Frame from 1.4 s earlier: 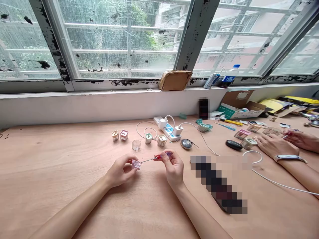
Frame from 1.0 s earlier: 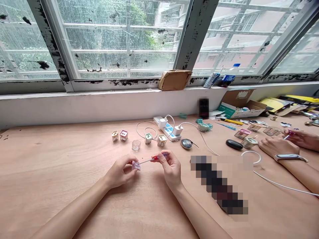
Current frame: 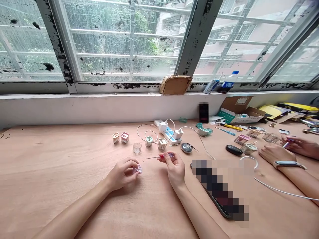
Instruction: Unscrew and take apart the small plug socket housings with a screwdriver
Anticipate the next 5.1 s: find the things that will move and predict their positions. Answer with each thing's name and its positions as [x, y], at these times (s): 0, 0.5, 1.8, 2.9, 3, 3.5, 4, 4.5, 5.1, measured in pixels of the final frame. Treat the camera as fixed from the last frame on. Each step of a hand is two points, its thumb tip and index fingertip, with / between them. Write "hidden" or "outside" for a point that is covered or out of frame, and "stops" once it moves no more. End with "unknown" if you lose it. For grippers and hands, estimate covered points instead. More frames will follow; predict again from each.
left hand: [137, 172]/[139, 169] [137, 172]/[139, 170] [138, 179]/[142, 175] [138, 176]/[142, 173] stops
right hand: [165, 152]/[166, 154] [160, 154]/[161, 155] [166, 152]/[164, 154] [161, 154]/[160, 157] stops

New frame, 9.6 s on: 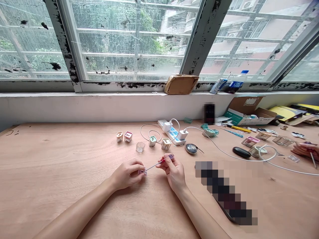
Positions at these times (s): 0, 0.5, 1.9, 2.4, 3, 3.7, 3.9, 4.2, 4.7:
left hand: [143, 174]/[147, 171] [142, 175]/[147, 173] [142, 174]/[148, 171] [141, 173]/[147, 172] [141, 172]/[147, 170] [141, 171]/[144, 164] [141, 172]/[145, 164] [142, 171]/[145, 170] [141, 171]/[144, 172]

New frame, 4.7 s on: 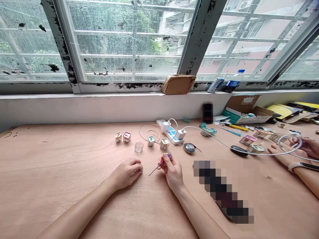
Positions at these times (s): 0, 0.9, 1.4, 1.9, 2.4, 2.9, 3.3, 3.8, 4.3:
red and purple screwdriver: [161, 164] [166, 160] [165, 158] [164, 159] [164, 159] [164, 159] [165, 160] [167, 158] [169, 162]
purple socket insert: [139, 171] [134, 145] [138, 142] [138, 140] [139, 142] [141, 145] [140, 144] [139, 142] [138, 140]
green socket insert: [151, 140] [151, 140] [151, 140] [151, 140] [151, 140] [151, 140] [151, 140] [151, 145] [142, 162]
clear socket housing: [151, 142] [151, 142] [151, 142] [151, 142] [151, 142] [151, 142] [151, 142] [152, 147] [141, 164]
left hand: [140, 171]/[143, 171] [136, 145]/[137, 146] [137, 142]/[142, 138] [142, 142]/[141, 138] [145, 142]/[136, 144] [145, 148]/[144, 143] [143, 140]/[148, 133] [152, 147]/[154, 146] [143, 165]/[147, 159]
right hand: [163, 154]/[162, 159] [170, 149]/[167, 153] [170, 148]/[166, 153] [170, 148]/[165, 153] [170, 148]/[165, 152] [170, 148]/[165, 152] [170, 148]/[166, 153] stops

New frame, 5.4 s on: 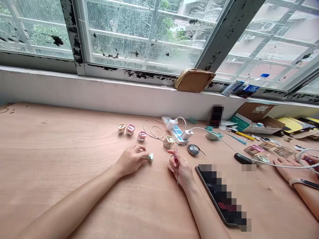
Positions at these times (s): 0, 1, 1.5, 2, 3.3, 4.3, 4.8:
red and purple screwdriver: [177, 165] [175, 165] [174, 164] [174, 164] [176, 163] [156, 163] [162, 162]
green socket insert: [150, 157] [152, 157] [152, 157] [153, 157] [146, 145] [147, 148] [152, 154]
clear socket housing: [145, 157] [135, 148] hidden hidden hidden hidden [137, 140]
small clear plastic plate: hidden hidden hidden hidden [149, 159] [150, 159] [159, 155]
left hand: [145, 160]/[149, 155] [140, 148]/[142, 143] [145, 158]/[150, 150] [151, 159]/[156, 155] [145, 150]/[144, 151] [147, 151]/[149, 144] [147, 154]/[154, 151]
right hand: [175, 150]/[168, 151] [175, 149]/[169, 152] [175, 150]/[169, 152] [175, 149]/[169, 152] [174, 150]/[167, 154] [152, 161]/[149, 154] [157, 160]/[157, 155]

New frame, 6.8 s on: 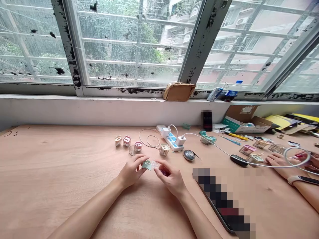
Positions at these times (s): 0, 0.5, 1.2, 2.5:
red and purple screwdriver: [164, 171] [162, 171] [164, 173] [157, 169]
green socket insert: [147, 165] [148, 165] [148, 162] [139, 156]
small clear plastic plate: [155, 165] [154, 167] [149, 163] [139, 155]
left hand: [146, 167]/[150, 158] [148, 170]/[150, 158] [147, 167]/[148, 158] [140, 158]/[139, 155]
right hand: [155, 168]/[153, 162] [153, 170]/[152, 162] [152, 171]/[152, 160] [159, 168]/[157, 169]

